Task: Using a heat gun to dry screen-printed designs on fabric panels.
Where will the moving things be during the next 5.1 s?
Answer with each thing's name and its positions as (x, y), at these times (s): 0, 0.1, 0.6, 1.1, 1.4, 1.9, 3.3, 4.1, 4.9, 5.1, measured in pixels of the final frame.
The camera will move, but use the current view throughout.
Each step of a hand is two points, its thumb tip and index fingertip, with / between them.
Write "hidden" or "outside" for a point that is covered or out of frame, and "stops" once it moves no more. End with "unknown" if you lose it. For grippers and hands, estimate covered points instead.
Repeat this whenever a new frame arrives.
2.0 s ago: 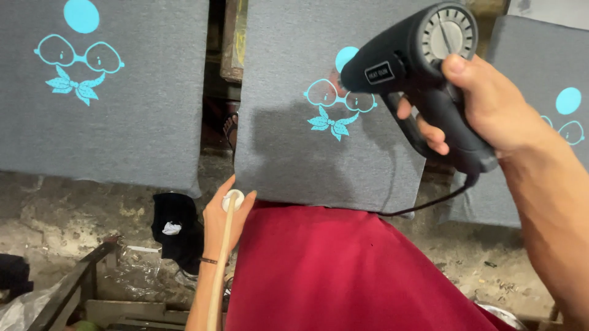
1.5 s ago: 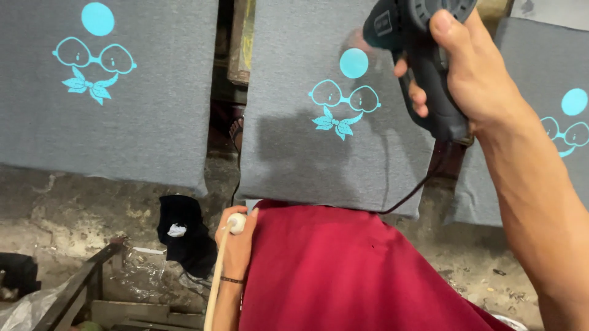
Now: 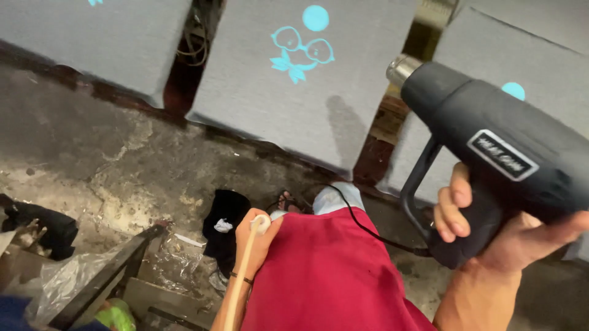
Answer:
black heat gun: (488, 152) (446, 144) (350, 59) (323, 73) (317, 74) (318, 44) (307, 59) (298, 26) (302, 10) (305, 15)
power cord with white plug and socket: (260, 224) (248, 219) (209, 179) (187, 154) (175, 147) (176, 143) (176, 128) (177, 128) (174, 118) (173, 113)
left hand: (281, 217)/(268, 224) (269, 213)/(257, 217) (231, 171)/(220, 175) (211, 150)/(201, 150) (202, 143)/(191, 142) (201, 140)/(191, 139) (204, 127)/(194, 124) (204, 128)/(193, 124) (201, 117)/(190, 113) (200, 112)/(190, 109)
right hand: (582, 223)/(484, 147) (514, 202)/(424, 164) (361, 51)/(341, 86) (333, 55)/(317, 94) (329, 53)/(313, 97) (317, 28)/(314, 74) (311, 36)/(310, 90) (290, 10)/(295, 60) outside/(298, 50) outside/(302, 60)

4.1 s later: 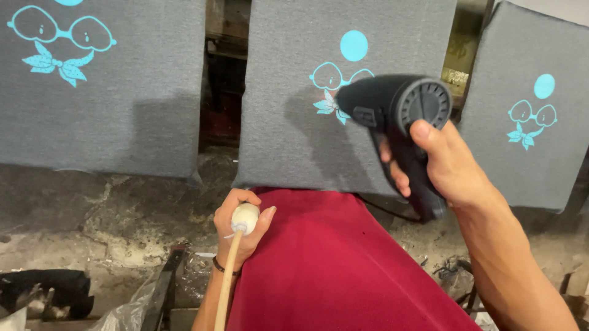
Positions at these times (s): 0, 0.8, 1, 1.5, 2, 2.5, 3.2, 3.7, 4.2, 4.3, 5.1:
black heat gun: (403, 124) (409, 108) (412, 112) (422, 80) (402, 62) (394, 102) (458, 108) (461, 102) (442, 61) (445, 49) (448, 39)
power cord with white plug and socket: (245, 219) (239, 210) (237, 205) (236, 198) (236, 193) (235, 196) (240, 213) (245, 218) (244, 220) (243, 220) (238, 213)
left hand: (273, 210)/(258, 207) (267, 200)/(252, 198) (265, 196)/(251, 193) (265, 189)/(250, 186) (265, 183)/(249, 182) (264, 185)/(248, 183) (269, 204)/(254, 201) (273, 209)/(259, 206) (272, 208)/(257, 207) (271, 208)/(256, 208) (266, 201)/(252, 199)
right hand: (413, 126)/(388, 146) (415, 107)/(393, 138) (429, 109)/(398, 147) (444, 70)/(402, 109) (418, 53)/(379, 89) (417, 93)/(391, 137) (483, 105)/(432, 122) (497, 87)/(440, 129) (459, 43)/(418, 96) (462, 25)/(423, 79) (467, 9)/(420, 55)

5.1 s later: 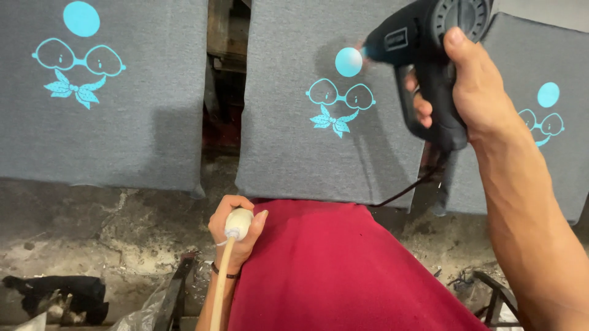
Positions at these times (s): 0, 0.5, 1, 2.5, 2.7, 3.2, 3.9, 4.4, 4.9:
black heat gun: (433, 57) (417, 53) (414, 67) (174, 167) outside (34, 103) outside outside outside
power cord with white plug and socket: (237, 224) (235, 220) (234, 217) (156, 294) outside outside outside outside outside
left hand: (264, 213)/(251, 211) (261, 208)/(248, 206) (261, 206)/(247, 204) (184, 276)/(167, 279) (98, 308)/(75, 310) outside outside outside outside
right hand: (447, 30)/(409, 71) (435, 21)/(394, 60) (430, 47)/(397, 90) (260, 255)/(209, 228) (69, 317)/(47, 252) (13, 89)/(58, 118) outside/(43, 134) outside/(16, 145) outside/(9, 104)

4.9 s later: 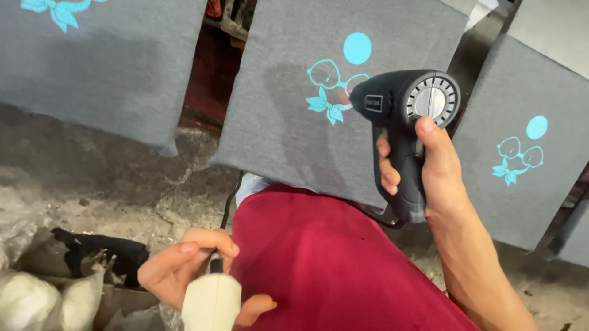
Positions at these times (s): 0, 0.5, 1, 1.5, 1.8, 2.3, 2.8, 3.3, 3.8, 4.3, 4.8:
black heat gun: (405, 121) (408, 127) (401, 133) (390, 131) (386, 118) (377, 103) (356, 142) (389, 126) (389, 103) (363, 70) (392, 68)
power cord with white plug and socket: (212, 302) (149, 270) (137, 257) (135, 252) (135, 249) (133, 247) (135, 245) (134, 249) (131, 245) (133, 241) (143, 235)
left hand: (274, 289)/(192, 251) (185, 240)/(179, 249) (167, 222)/(171, 238) (167, 214)/(171, 233) (166, 214)/(170, 232) (165, 212)/(168, 230) (167, 210)/(170, 227) (166, 211)/(167, 230) (165, 206)/(168, 225) (166, 198)/(171, 220) (177, 192)/(179, 215)
right hand: (424, 119)/(382, 139) (444, 124)/(389, 130) (421, 136)/(382, 150) (408, 142)/(371, 155) (404, 124)/(362, 135) (396, 105)/(355, 122) (383, 147)/(346, 165) (408, 137)/(366, 159) (414, 95)/(365, 116) (389, 61)/(340, 78) (417, 53)/(370, 93)

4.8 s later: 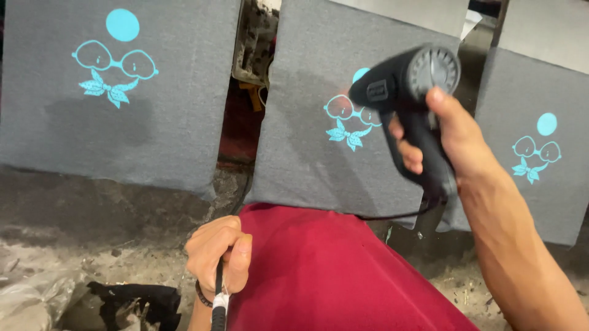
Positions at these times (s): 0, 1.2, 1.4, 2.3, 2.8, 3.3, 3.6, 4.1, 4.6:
black heat gun: (410, 103) (430, 132) (429, 147) (460, 149) (470, 103) (434, 116) (428, 92) (439, 59) (438, 75)
power cord with white plug and socket: (220, 278) (232, 281) (232, 282) (240, 274) (244, 274) (239, 253) (238, 239) (246, 231) (249, 224)
left hand: (245, 236)/(243, 256) (258, 239)/(253, 261) (259, 241)/(254, 261) (271, 234)/(259, 256) (273, 232)/(264, 253) (270, 212)/(261, 234) (268, 200)/(260, 224) (277, 190)/(268, 215) (280, 185)/(271, 211)
right hand: (433, 90)/(393, 124) (457, 130)/(408, 148) (460, 144)/(414, 165) (493, 144)/(436, 149) (506, 95)/(440, 109) (467, 104)/(407, 121) (456, 81)/(409, 115) (462, 46)/(412, 76) (473, 60)/(415, 93)

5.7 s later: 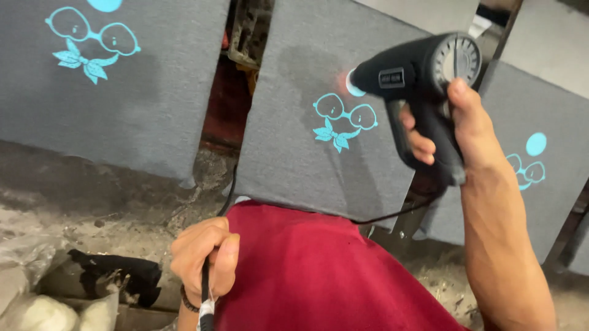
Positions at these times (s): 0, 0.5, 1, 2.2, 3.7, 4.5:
black heat gun: (423, 92) (322, 172) (99, 201) (64, 63) outside (15, 62)
power cord with white plug and socket: (205, 280) (128, 322) outside outside outside outside
left hand: (230, 234)/(228, 257) (153, 278)/(143, 304) outside outside outside outside
right hand: (457, 79)/(404, 100) (385, 266)/(311, 208) (137, 219)/(114, 218) (33, 41)/(96, 105) outside/(37, 64) outside/(56, 102)

